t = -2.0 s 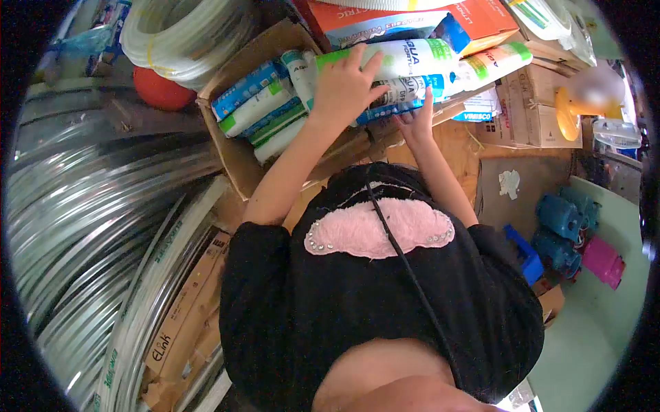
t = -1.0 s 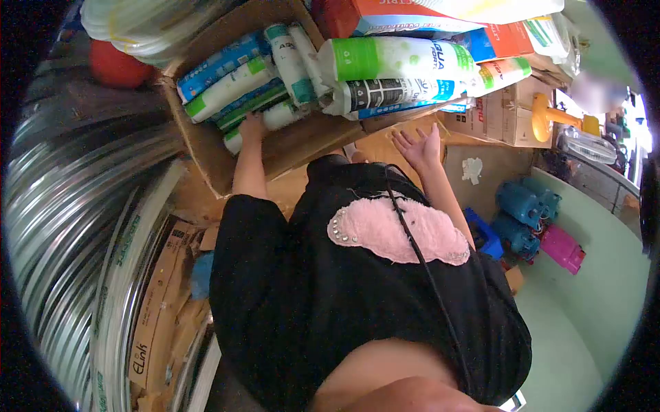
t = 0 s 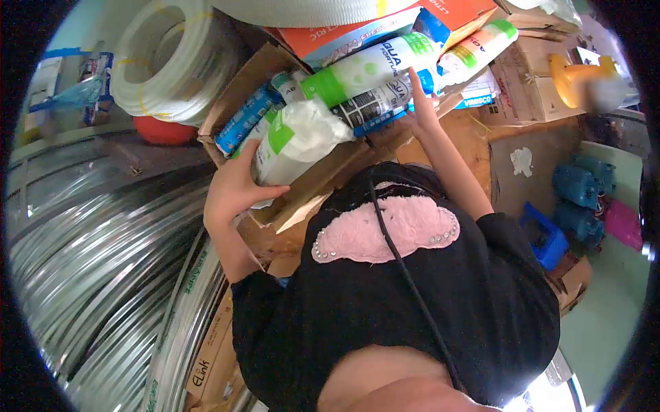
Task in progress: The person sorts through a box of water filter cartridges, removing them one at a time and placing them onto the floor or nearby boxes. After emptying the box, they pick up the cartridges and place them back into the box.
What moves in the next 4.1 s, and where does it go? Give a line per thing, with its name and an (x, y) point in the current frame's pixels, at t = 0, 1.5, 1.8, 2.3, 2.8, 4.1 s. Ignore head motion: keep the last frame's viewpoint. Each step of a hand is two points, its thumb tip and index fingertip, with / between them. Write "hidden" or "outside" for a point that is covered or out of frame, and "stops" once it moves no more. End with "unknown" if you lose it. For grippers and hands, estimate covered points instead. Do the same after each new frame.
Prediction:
white cartridge with green label: (294, 142) (504, 18) outside outside outside outside
white cartridge with green label: (258, 132) (258, 132) (258, 132) (258, 132) (262, 141) (255, 149)
left hand: (288, 188)/(261, 142) (352, 104)/(348, 86) (291, 115)/(287, 99) (252, 139)/(253, 138) (270, 168)/(260, 155) (252, 155)/(251, 152)
right hand: (413, 70)/(424, 83) (510, 9)/(497, 8) outside outside (499, 12)/(496, 12) (434, 50)/(444, 38)

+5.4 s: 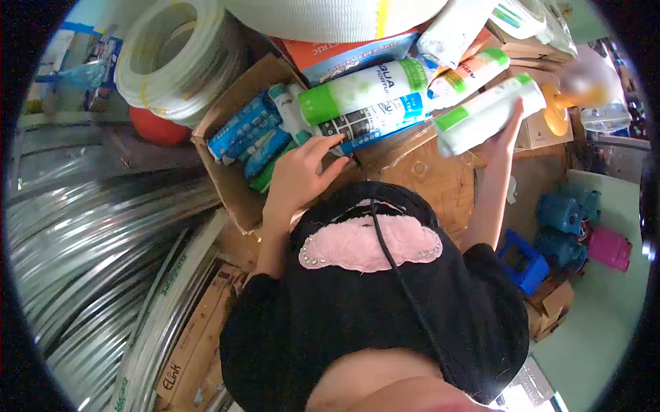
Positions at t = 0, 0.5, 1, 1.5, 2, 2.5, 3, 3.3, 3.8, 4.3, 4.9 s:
white cartridge with green label: (489, 113) (475, 70) (478, 69) (485, 64) (485, 64) (485, 64) (485, 64) (485, 64) (485, 64) hidden hidden
green wrapped cartridge: (270, 172) (270, 172) (270, 172) (270, 172) (282, 163) (278, 177) (295, 119) (435, 108) (497, 74) (487, 59) (486, 60)
left hand: (345, 162)/(341, 138) (328, 162)/(324, 147) (311, 157)/(306, 145) (259, 176)/(251, 175) (269, 183)/(261, 176) (273, 192)/(265, 192) (249, 190)/(240, 152) (379, 157)/(368, 118) (374, 122)/(377, 94) (286, 136)/(287, 121) (255, 167)/(254, 160)
right hand: (521, 101)/(507, 91) (497, 46)/(487, 63) (491, 60)/(488, 67) (509, 81)/(496, 90) (508, 88)/(499, 101) (500, 84)/(494, 95) (492, 94)/(486, 100) (488, 118)/(480, 101) (507, 75)/(503, 78) (508, 61)/(501, 65) (508, 94)/(503, 96)

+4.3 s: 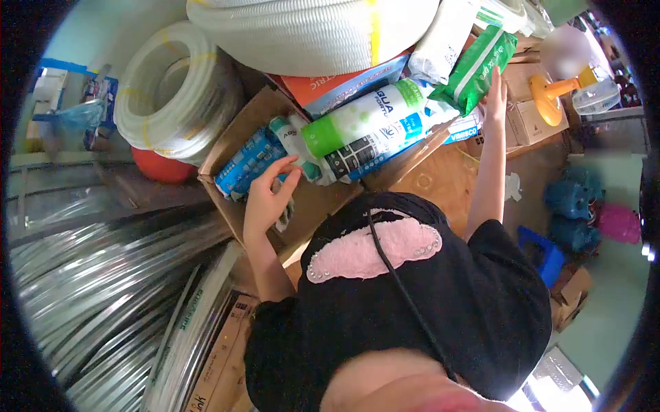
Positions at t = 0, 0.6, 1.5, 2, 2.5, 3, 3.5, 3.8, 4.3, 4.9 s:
green wrapped cartridge: (476, 70) (475, 71) (475, 71) (475, 71) (475, 71) (475, 71) (485, 86) (482, 81) (486, 79) (501, 63)
light blue Karofi cartridge: (275, 181) (278, 177) (265, 206) (351, 167) (455, 112) (475, 55) (472, 55) (472, 55) (472, 55) (475, 45)
left hand: (297, 173)/(296, 158) (265, 200)/(263, 193) (262, 226)/(259, 213) (315, 204)/(303, 170) (405, 145)/(405, 106) (364, 166)/(366, 147) (347, 162)/(350, 146) (380, 158)/(383, 145) (402, 154)/(405, 140) (492, 110)/(490, 58)
right hand: (497, 69)/(490, 73) (500, 100)/(495, 102) (442, 131)/(435, 137) (405, 127)/(403, 121) (467, 122)/(448, 112) (478, 39)/(487, 51) (508, 73)/(498, 70) (501, 61)/(486, 54) (500, 62)/(481, 53) (518, 74)/(490, 60)

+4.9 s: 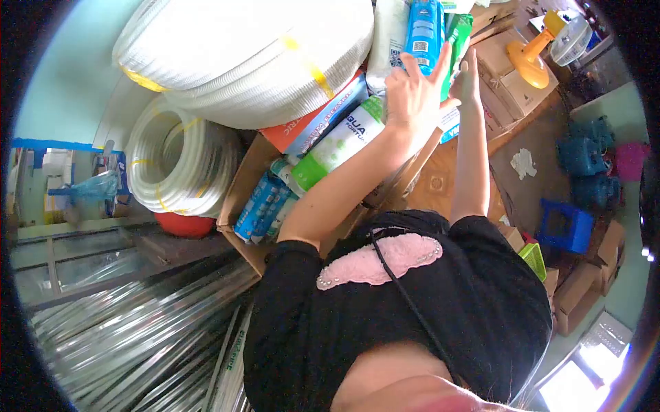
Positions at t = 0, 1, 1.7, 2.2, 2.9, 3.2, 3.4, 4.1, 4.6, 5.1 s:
open cardboard box: (278, 211) (278, 211) (278, 211) (278, 211) (278, 211) (278, 211) (278, 211) (278, 211) (285, 202) (272, 225)
green wrapped cartridge: (456, 46) (436, 71) (436, 65) (435, 65) (425, 7) stops
light blue Karofi cartridge: (424, 39) (365, 75) (131, 251) (190, 275) (291, 279) (354, 272) (339, 252) (332, 335) (348, 366) (314, 369)
left hand: (452, 100)/(431, 49) (287, 83)/(293, 68) unknown
right hand: (474, 51)/(446, 47) (448, 47)/(451, 44) (463, 61)/(456, 63) (458, 56)/(451, 54) (329, 258)/(287, 232) (355, 291)/(325, 285) (357, 300)/(332, 293) (325, 332)/(300, 320) (313, 229)/(306, 217) (311, 258)/(310, 245)

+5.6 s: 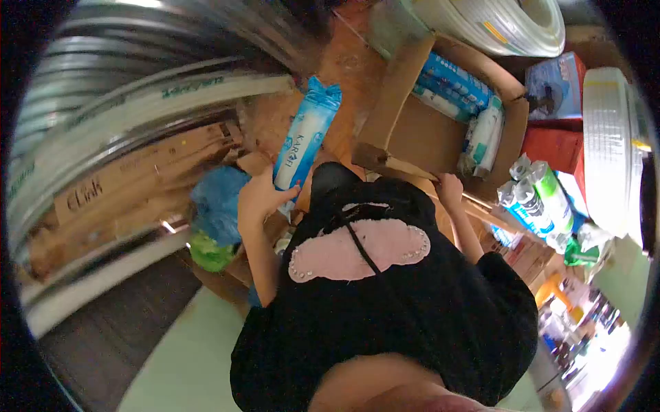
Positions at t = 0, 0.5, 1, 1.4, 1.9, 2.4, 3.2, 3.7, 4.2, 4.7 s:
open cardboard box: (443, 118) (441, 136) (424, 147) (398, 171) (427, 158) stops
light blue Karofi cartridge: (306, 136) (295, 96) (299, 91) (329, 91) (377, 81) (397, 101) (472, 121) (434, 72) (442, 81) (442, 81)
white and teal Aqua cartridge: (485, 134) (485, 134) (485, 134) (485, 134) (485, 134) (485, 134) (485, 134) (485, 134) (440, 181) (418, 185)
dark blue wrapped cartridge: (457, 78) (457, 78) (457, 78) (457, 78) (457, 78) (457, 78) (457, 78) (457, 78) (457, 78) (472, 137)
large green and white Aqua cartridge: (553, 198) (553, 198) (553, 198) (553, 198) (529, 236) (542, 237) (545, 219) (540, 220) stops
left hand: (298, 190)/(273, 176) (268, 132)/(258, 113) (262, 127)/(252, 106) (288, 122)/(301, 109) (343, 95)/(342, 94) (369, 115)/(367, 110) (448, 115)/(445, 114) (409, 71)/(407, 61) (438, 70)/(437, 64) (462, 132)/(478, 135)
right hand: (432, 181)/(432, 173) (406, 184)/(408, 176) (371, 189)/(373, 190) (331, 197)/(332, 192) (517, 260)/(515, 252) (525, 222)/(536, 237) (539, 213)/(541, 238) (534, 227)/(527, 245) (436, 176)/(441, 213) (420, 171)/(423, 196)

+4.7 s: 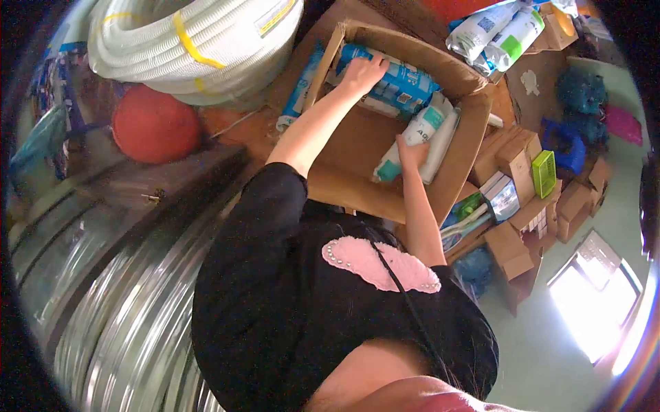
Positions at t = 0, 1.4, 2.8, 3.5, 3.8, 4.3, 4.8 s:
white and teal Aqua cartridge: (410, 141) (267, 116) stops
dark blue wrapped cartridge: (389, 78) (309, 56) (325, 47) stops
dark blue wrapped cartridge: (392, 99) (373, 85) (396, 27) (399, 22) (401, 20) hidden hidden
white and teal Aqua cartridge: (377, 107) (377, 107) (371, 115) (397, 13) (412, 23) stops
white and teal Aqua cartridge: hidden (385, 66) (385, 66) (381, 86) (430, 52) outside (416, 18)
left hand: (374, 75)/(384, 59) (316, 75)/(295, 67) (356, 105)/(357, 98) (373, 4)/outside outside (349, 29)/(351, 24) (369, 73)/(378, 64)
right hand: (399, 137)/(424, 142) (367, 99)/(380, 80) (397, 34)/(395, 30) (397, 91)/(397, 79) (452, 92)/(458, 61) (400, 6)/outside (422, 51)/(423, 43)

